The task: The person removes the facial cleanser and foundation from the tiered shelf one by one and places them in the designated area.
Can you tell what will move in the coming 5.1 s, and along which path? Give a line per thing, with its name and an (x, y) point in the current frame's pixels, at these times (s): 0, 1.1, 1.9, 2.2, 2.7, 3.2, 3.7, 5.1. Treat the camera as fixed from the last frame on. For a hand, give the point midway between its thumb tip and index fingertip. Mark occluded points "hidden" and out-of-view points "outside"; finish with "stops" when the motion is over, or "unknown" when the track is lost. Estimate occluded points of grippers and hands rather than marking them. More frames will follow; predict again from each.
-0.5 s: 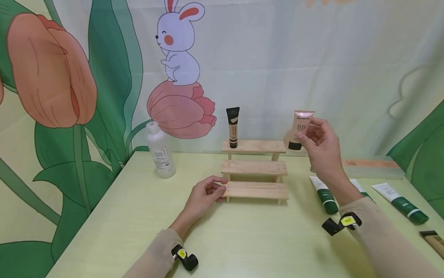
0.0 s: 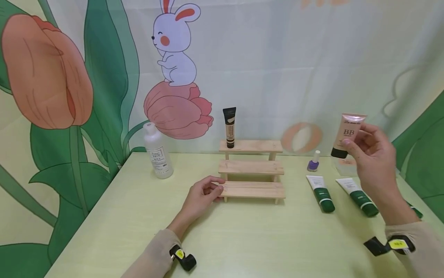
pink BB cream tube: (348, 136) (404, 199) (396, 241) (392, 247) stops
right hand: (338, 133) (390, 186) (381, 222) (377, 226) (378, 227) (393, 221) (381, 204) (254, 133)

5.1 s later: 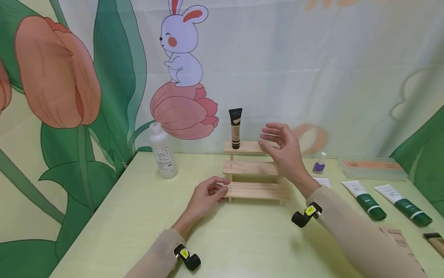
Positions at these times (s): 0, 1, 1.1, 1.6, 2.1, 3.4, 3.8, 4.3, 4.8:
slim black and beige foundation tube: (236, 128) (236, 128) (236, 128) (246, 125) (273, 124) (357, 138) (354, 175) (357, 215) (355, 243)
right hand: (260, 134) (235, 129) (235, 129) (245, 126) (269, 124) (345, 137) (343, 169) (345, 203) (344, 224)

